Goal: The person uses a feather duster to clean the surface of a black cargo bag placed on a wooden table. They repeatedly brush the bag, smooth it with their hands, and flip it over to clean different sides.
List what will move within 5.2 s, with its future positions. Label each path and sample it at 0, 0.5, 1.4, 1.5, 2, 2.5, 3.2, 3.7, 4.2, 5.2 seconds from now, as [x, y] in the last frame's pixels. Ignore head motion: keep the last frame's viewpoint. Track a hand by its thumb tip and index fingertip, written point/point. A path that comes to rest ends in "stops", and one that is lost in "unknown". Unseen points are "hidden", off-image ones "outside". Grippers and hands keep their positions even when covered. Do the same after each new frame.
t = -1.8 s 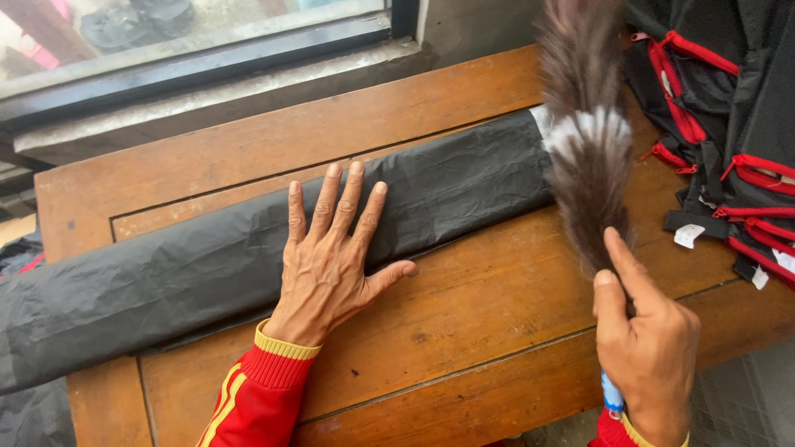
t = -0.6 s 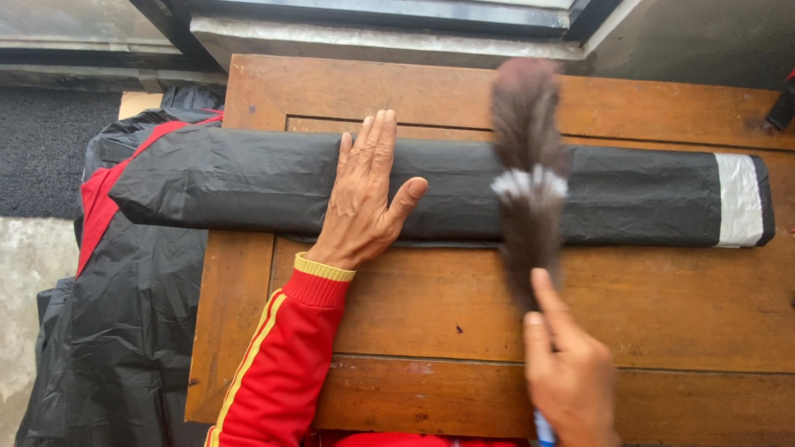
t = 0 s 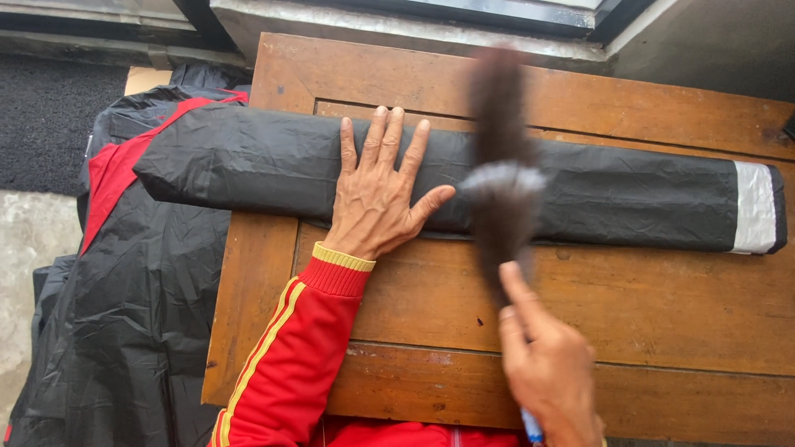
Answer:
brown feather duster with blue handle: [504, 230] [637, 237] [310, 237] [352, 200] [554, 125] [537, 118] [538, 112] [538, 113] [534, 119] [735, 232]
long folded black bag with silver stripe: [457, 181] [542, 191] [543, 195] [541, 197] [551, 195] [523, 184] [519, 192] [519, 193] [525, 190] [510, 189]
left hand: [451, 189]/[424, 122] [521, 221]/[505, 150] [520, 240]/[509, 168] [515, 233]/[507, 170] [529, 226]/[518, 166] [441, 176]/[400, 118] [330, 124]/[272, 72] [502, 190]/[458, 126] [322, 126]/[255, 90] [513, 245]/[527, 180]
right hand: [513, 317]/[512, 268] [639, 319]/[646, 274] [386, 316]/[362, 269] [436, 292]/[428, 242] [567, 191]/[577, 155] [542, 192]/[558, 152] [546, 192]/[559, 151] [548, 194]/[562, 153] [549, 195]/[559, 154] [717, 301]/[719, 261]

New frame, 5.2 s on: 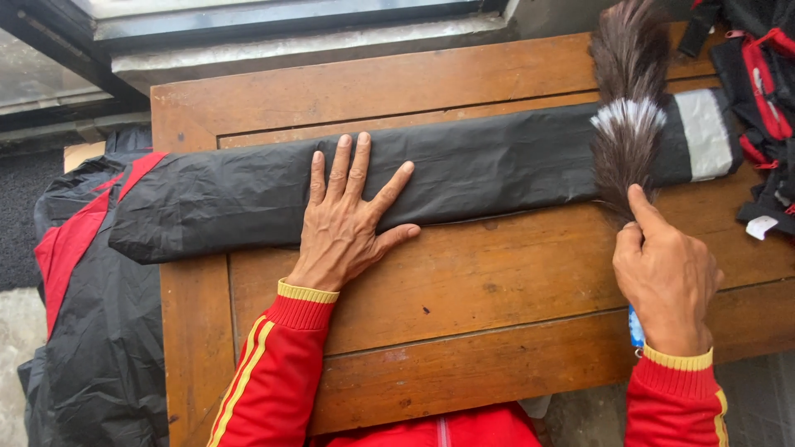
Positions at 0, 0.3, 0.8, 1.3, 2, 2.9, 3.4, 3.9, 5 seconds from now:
brown feather duster with blue handle: [629, 161] [447, 190] [655, 140] [482, 169] [647, 156] [550, 173] [712, 162] [573, 193] [528, 214]
long folded black bag with silver stripe: [429, 174] [433, 175] [413, 172] [396, 175] [406, 175] stops
left hand: [422, 229]/[413, 164] [412, 225]/[409, 171] [426, 229]/[416, 167] [439, 205]/[414, 139] [527, 207]/[515, 142] [533, 209]/[529, 151] [470, 220]/[468, 146] [453, 217]/[442, 151] [446, 225]/[402, 136]
right hand: [628, 232]/[625, 192] [512, 260]/[494, 220] [661, 219]/[665, 182] [528, 245]/[514, 201] [659, 229]/[651, 197] [610, 247]/[592, 210] [705, 242]/[714, 208] [582, 270]/[576, 233] [549, 290]/[545, 249]

